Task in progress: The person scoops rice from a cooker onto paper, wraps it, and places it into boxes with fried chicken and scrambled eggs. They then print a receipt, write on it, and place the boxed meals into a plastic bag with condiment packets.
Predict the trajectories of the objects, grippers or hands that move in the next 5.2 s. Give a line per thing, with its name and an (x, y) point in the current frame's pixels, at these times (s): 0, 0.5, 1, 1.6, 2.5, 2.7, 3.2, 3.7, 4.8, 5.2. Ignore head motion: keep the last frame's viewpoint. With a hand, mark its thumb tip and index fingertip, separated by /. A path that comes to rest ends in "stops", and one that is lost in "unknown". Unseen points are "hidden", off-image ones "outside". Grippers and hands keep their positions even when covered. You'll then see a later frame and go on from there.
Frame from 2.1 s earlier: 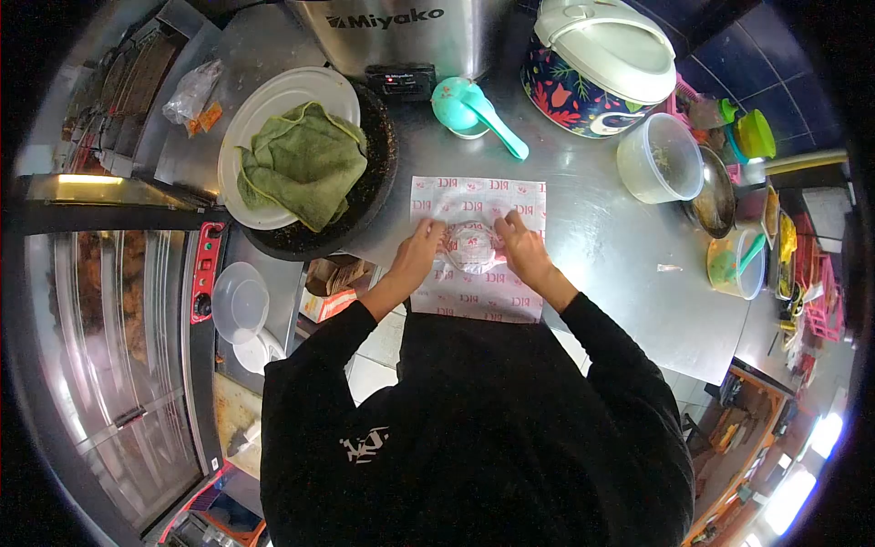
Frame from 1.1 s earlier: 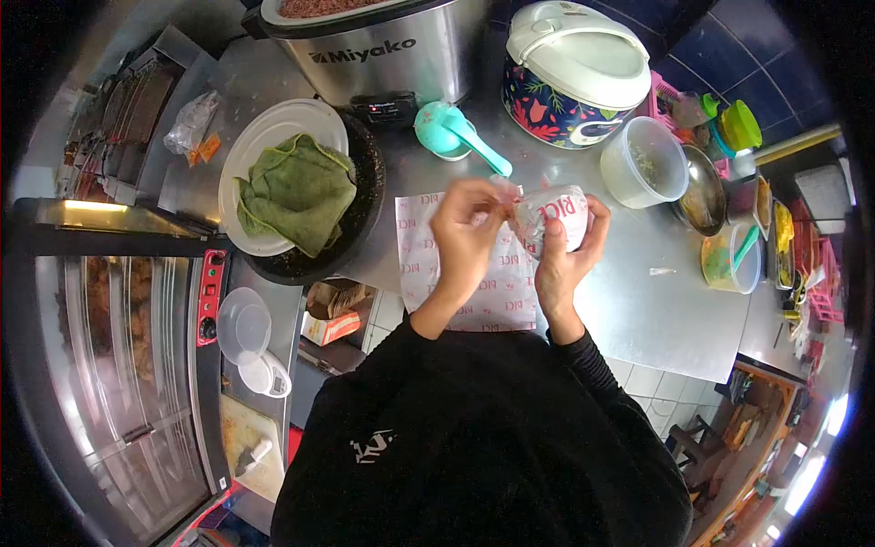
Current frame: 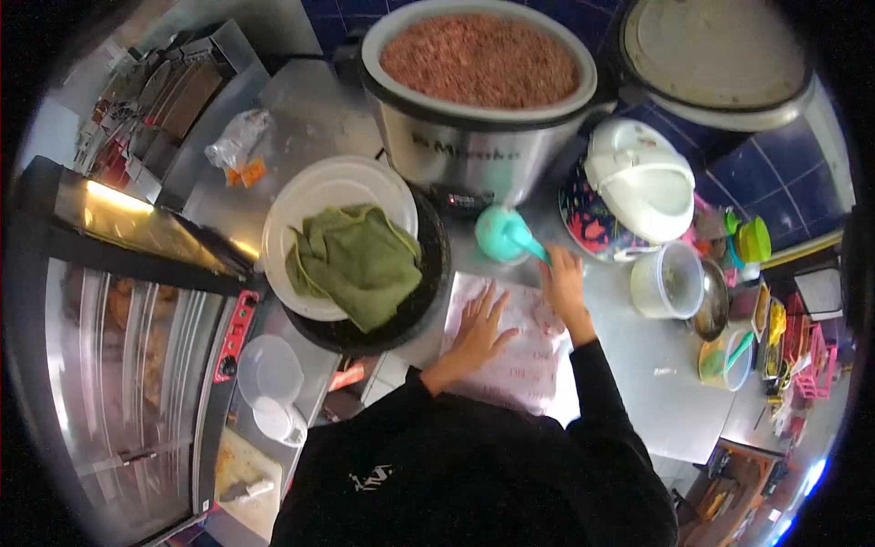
teal rice scoop: (507, 235) outside (464, 48) (490, 61) (492, 29) (496, 37) (490, 80) (505, 66) (526, 353) (509, 363)
portion of red rice: hidden hidden hidden hidden (489, 56) (484, 79) (491, 82) (497, 85) (514, 345) (510, 347)
left hand: (513, 330)/(505, 293) (447, 164)/(387, 132) (447, 170)/(393, 135) (450, 172)/(401, 130) (406, 154)/(395, 128) (416, 153)/(401, 129) (456, 306)/(464, 298) (448, 356)/(449, 353) (456, 384)/(459, 380) (460, 386)/(462, 382)
right hand: (542, 267)/(546, 251) (530, 6)/outside (508, 37)/(489, 26) (540, 50)/(533, 52) (553, 30)/(543, 22) (547, 43)/(536, 30) (535, 60)/(529, 67) (546, 40)/(539, 49) (555, 368)/(548, 365) (520, 395)/(524, 372)

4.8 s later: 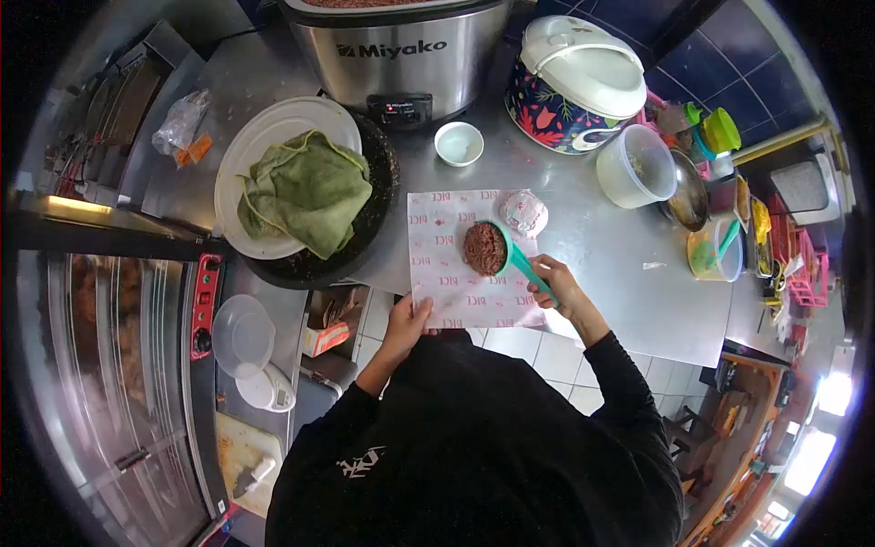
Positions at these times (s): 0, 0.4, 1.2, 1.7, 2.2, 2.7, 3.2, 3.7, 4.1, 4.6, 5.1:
paper-wrapped rice ball: (524, 213) (524, 213) (524, 213) (524, 213) (524, 213) (524, 213) (524, 213) (524, 213) (524, 213) (554, 212) (559, 211)
teal rice scoop: (498, 250) (480, 263) (492, 163) (465, 140) stops
left hand: (430, 300)/(434, 296) (435, 300)/(437, 296) (421, 332)/(424, 290) (416, 314)/(430, 293) (428, 313)/(430, 305) (425, 303)/(432, 295) (425, 306)/(433, 295) (427, 315)/(439, 305) (421, 317)/(435, 308) (425, 321)/(437, 314) (415, 283)/(416, 282)
right hand: (533, 262)/(526, 262) (502, 301)/(500, 272) (530, 190)/(528, 174) (621, 59)/(659, 58) unknown

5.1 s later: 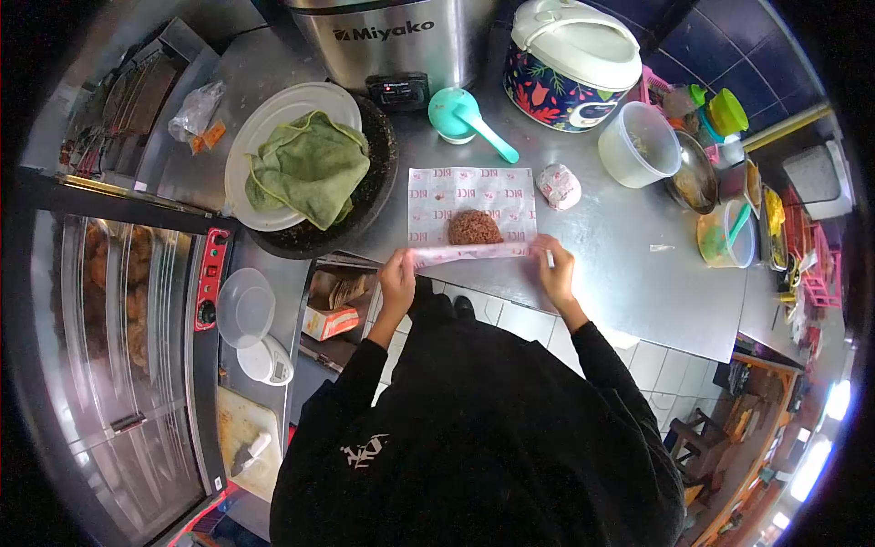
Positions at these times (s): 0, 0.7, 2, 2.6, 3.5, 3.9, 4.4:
printed rice wrapping paper: (473, 222) (467, 215) (471, 237) (475, 236) (468, 238) (489, 273) (559, 229)
left hand: (410, 253)/(412, 253) (471, 252)/(482, 239) (386, 238)/(392, 235) (437, 222)/(436, 208) (449, 229)/(442, 219) (480, 284)/(470, 272) (519, 210)/(527, 199)
right hand: (534, 249)/(532, 246) (476, 185)/(476, 173) (490, 260)/(481, 248) (509, 226)/(511, 210) (499, 219)/(494, 214) (516, 247)/(494, 251) (544, 223)/(598, 210)

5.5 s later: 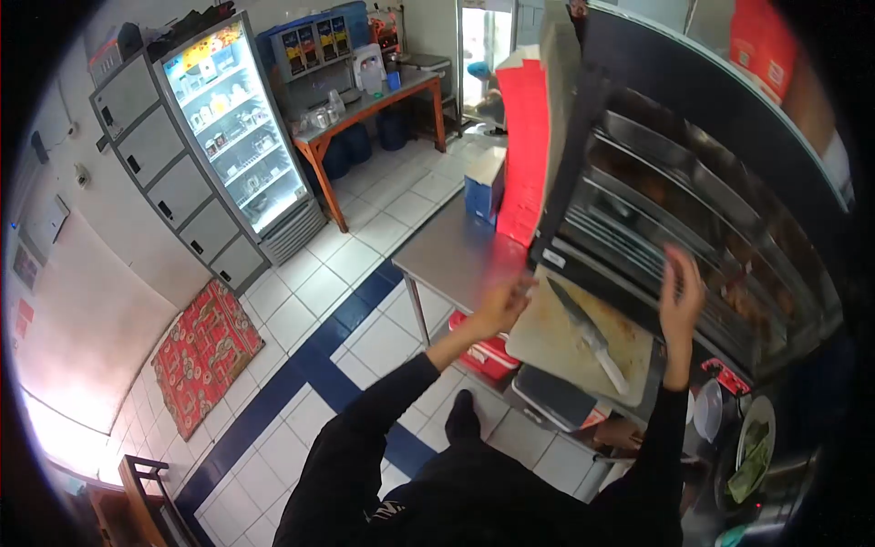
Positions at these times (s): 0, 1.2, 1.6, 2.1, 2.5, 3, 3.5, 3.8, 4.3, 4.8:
red and white takeaway box: hidden (487, 76) (501, 341) outside (708, 536) (739, 521) (734, 538) (711, 546) (703, 540) outside
red and white takeaway box: hidden (477, 63) (511, 345) outside outside outside stops
left hand: (519, 300)/(529, 282) (495, 112)/(485, 93) (524, 249)/(568, 271) outside (695, 540)/(734, 523) (728, 522)/(757, 496) (726, 537)/(756, 510) (706, 542)/(733, 521) (690, 538)/(718, 523) (693, 543)/(723, 528)
right hand: (671, 266)/(668, 250) (415, 74)/(413, 63) (451, 367)/(465, 359) outside unknown

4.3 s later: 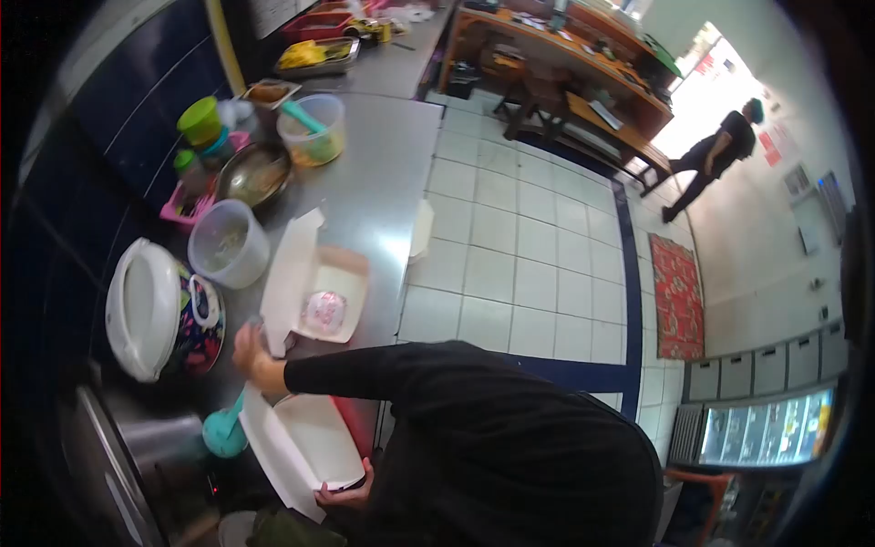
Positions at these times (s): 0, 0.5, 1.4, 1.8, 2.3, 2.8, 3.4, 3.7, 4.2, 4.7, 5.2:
paper-wrapped rice ball: (256, 332) (223, 375) hidden hidden hidden (320, 442) stops
red and white takeaway box: (309, 444) (306, 436) (304, 426) stops
left hand: (360, 458)/(321, 483) (350, 452)/(313, 482) (564, 509)/(562, 518) (601, 545)/outside outside outside outside outside outside unknown
right hand: (252, 372)/(242, 353) (234, 398)/(204, 359) (508, 527)/(496, 538) outside outside outside unknown

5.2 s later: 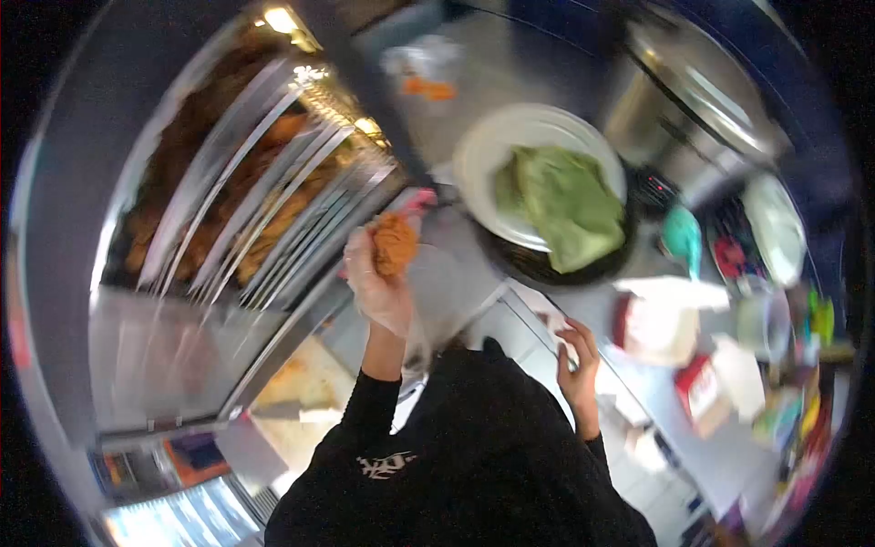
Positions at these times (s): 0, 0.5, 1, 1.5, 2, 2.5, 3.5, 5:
sliding glass door of food warmer: (178, 362) (178, 362) (178, 362) (178, 362) (178, 362) (178, 362) (178, 362) (202, 262)
piece of fried chicken: (394, 243) (581, 295) (671, 324) (671, 324) (671, 324) (671, 324) (671, 324) hidden
piece of fried chicken: hidden hidden hidden (257, 157) (264, 189) (688, 355) (726, 419) hidden
left hand: (379, 240)/(373, 229) (679, 332)/(678, 326) (421, 143)/(400, 129) (263, 151)/(252, 174) (277, 212)/(254, 195) (657, 348)/(651, 326) (589, 424)/(607, 405) (254, 425)/(254, 409)
right hand: (566, 346)/(560, 335) (604, 418)/(605, 407) (597, 380)/(593, 370) (549, 349)/(543, 342) (538, 398)/(535, 391) (595, 427)/(597, 418) (634, 381)/(637, 383) (232, 312)/(201, 323)

